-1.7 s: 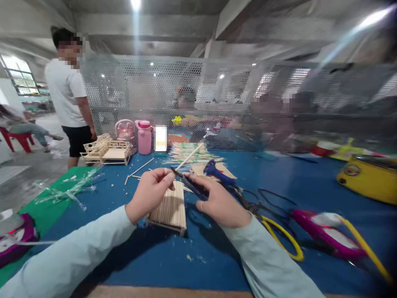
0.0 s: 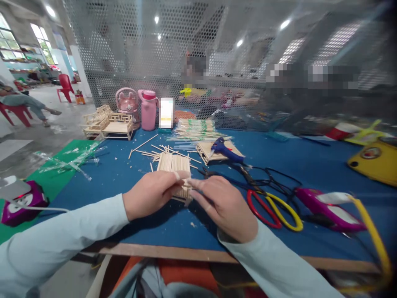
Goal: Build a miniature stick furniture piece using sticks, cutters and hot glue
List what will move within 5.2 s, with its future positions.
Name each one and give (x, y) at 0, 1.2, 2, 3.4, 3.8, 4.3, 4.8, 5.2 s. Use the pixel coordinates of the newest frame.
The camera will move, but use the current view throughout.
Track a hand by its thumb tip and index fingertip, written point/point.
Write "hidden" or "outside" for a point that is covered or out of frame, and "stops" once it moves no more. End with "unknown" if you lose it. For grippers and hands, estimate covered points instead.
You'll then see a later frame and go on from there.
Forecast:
thin wooden stick: (185, 182) (174, 194) (175, 195) (175, 195) (174, 196) (176, 191) (174, 184) (176, 184)
left hand: (179, 186)/(188, 179) (159, 190)/(160, 191) (159, 193)/(159, 188) (157, 191)/(156, 192) (158, 191)/(157, 193) (160, 187)/(159, 189) (160, 183)/(159, 186) (159, 188)/(157, 185)
right hand: (194, 192)/(188, 184) (192, 197)/(186, 198) (198, 197)/(190, 198) (197, 198)/(192, 201) (194, 200)/(192, 201) (193, 191)/(191, 192) (192, 182)/(190, 186) (192, 182)/(189, 186)

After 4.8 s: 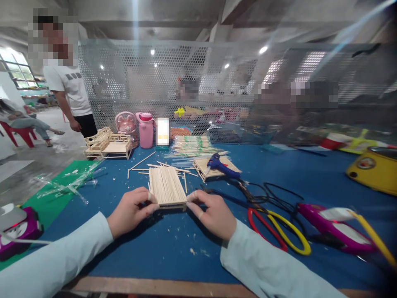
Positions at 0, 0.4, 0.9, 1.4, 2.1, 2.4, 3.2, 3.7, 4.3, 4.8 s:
blue-handled cutters: (207, 195) (207, 195) (207, 195) hidden hidden hidden (206, 194) (210, 169) (221, 165) (200, 176)
thin wooden stick: (171, 204) (173, 204) (173, 206) (173, 205) (173, 205) (175, 189) (176, 181) (183, 183) (192, 183) (179, 172)
left hand: (157, 205)/(156, 208) (156, 209)/(153, 207) (158, 205)/(157, 210) (156, 205)/(156, 209) (156, 206)/(155, 209) (167, 193)/(168, 180) (176, 182)/(167, 196) (188, 181)/(184, 196) (194, 183)/(189, 201) (179, 170)/(177, 183)
right hand: (188, 202)/(187, 206) (189, 202)/(187, 206) (190, 202)/(189, 207) (190, 202)/(189, 206) (193, 199)/(190, 203) (194, 188)/(189, 189) (203, 201)/(212, 202) (224, 167)/(226, 162) (204, 196)/(188, 165) (197, 191)/(189, 166)

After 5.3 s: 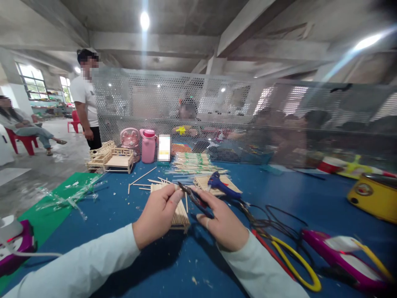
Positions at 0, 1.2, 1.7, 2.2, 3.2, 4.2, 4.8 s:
blue-handled cutters: (196, 200) (212, 188) (203, 214) stops
thin wooden stick: (180, 190) (175, 189) (166, 205) (172, 218) (179, 227) (169, 210) (169, 218)
red and yellow handled scissors: (279, 252) (279, 252) (279, 252) (279, 252) (279, 252) (236, 252) (189, 248)
left hand: (182, 191)/(180, 203) (174, 188)/(180, 197) (163, 207)/(166, 197) (167, 220)/(172, 220) (172, 229)/(175, 229) (171, 212)/(170, 221) (170, 218)/(177, 223)
right hand: (201, 214)/(187, 187) (209, 210)/(194, 186) (201, 204)/(208, 194) (227, 253)/(239, 259) (211, 220)/(210, 207) (232, 266)/(223, 229) (176, 253)/(176, 225)

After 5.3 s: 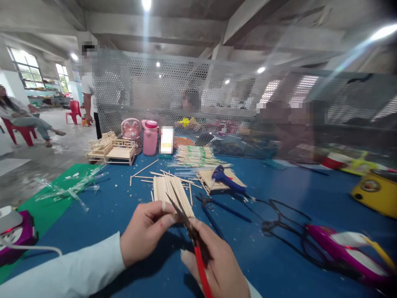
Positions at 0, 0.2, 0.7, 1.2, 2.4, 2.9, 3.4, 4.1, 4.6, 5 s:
thin wooden stick: (176, 215) (179, 215) (171, 204) (174, 216) (174, 218) (175, 218) (176, 217) (171, 217) (174, 217) (176, 218)
red and yellow handled scissors: (195, 241) (195, 241) (258, 252) (241, 227) (252, 234) stops
left hand: (177, 215)/(181, 222) (177, 215)/(181, 221) (165, 208)/(174, 202) (170, 221)/(174, 211) (161, 221)/(161, 214) (160, 216)/(160, 221) (160, 216)/(160, 221) (164, 224)/(163, 213) (160, 216)/(163, 219) (160, 216)/(162, 220)
right hand: (182, 249)/(181, 223) (184, 246)/(180, 224) (254, 251)/(256, 247) (251, 235)/(237, 222) (191, 215)/(188, 215) (192, 220)/(187, 207) (193, 216)/(187, 216) (190, 216)/(184, 216) (190, 217)/(183, 216) (202, 211)/(196, 210)

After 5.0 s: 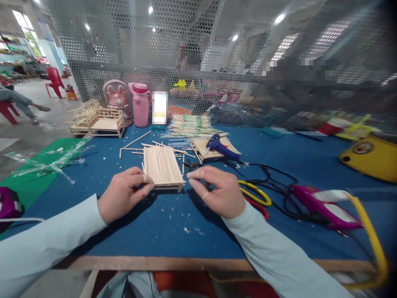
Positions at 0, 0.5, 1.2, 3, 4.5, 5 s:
thin wooden stick: (168, 185) (165, 182) (167, 183) hidden (135, 160) (138, 161)
blue hot glue gun: (221, 148) (221, 148) (221, 148) hidden (246, 139) (199, 186)
right hand: (194, 177)/(188, 176) (185, 181)/(179, 183) (185, 183)/(179, 184) unknown

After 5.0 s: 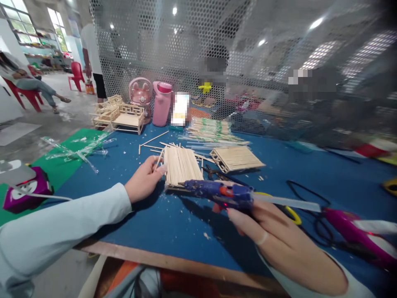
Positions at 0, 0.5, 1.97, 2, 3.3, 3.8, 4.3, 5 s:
thin wooden stick: (159, 160) (160, 162) (160, 161) (160, 161) (159, 162) (159, 162) (157, 155) (192, 202)
blue hot glue gun: (223, 194) (209, 192) (225, 192) (225, 192) (246, 195) (260, 196) (259, 178) (259, 156)
left hand: (165, 166)/(165, 164) (168, 170)/(166, 165) (168, 169)/(167, 166) (168, 169)/(167, 166) (168, 169)/(167, 166) (168, 169)/(167, 166) (157, 159)/(162, 163) (181, 203)/(190, 197)
right hand: (226, 208)/(211, 198) (215, 204)/(205, 205) (228, 202)/(234, 227) (227, 202)/(235, 228) (247, 205)/(268, 242) (259, 206)/(279, 241) unknown

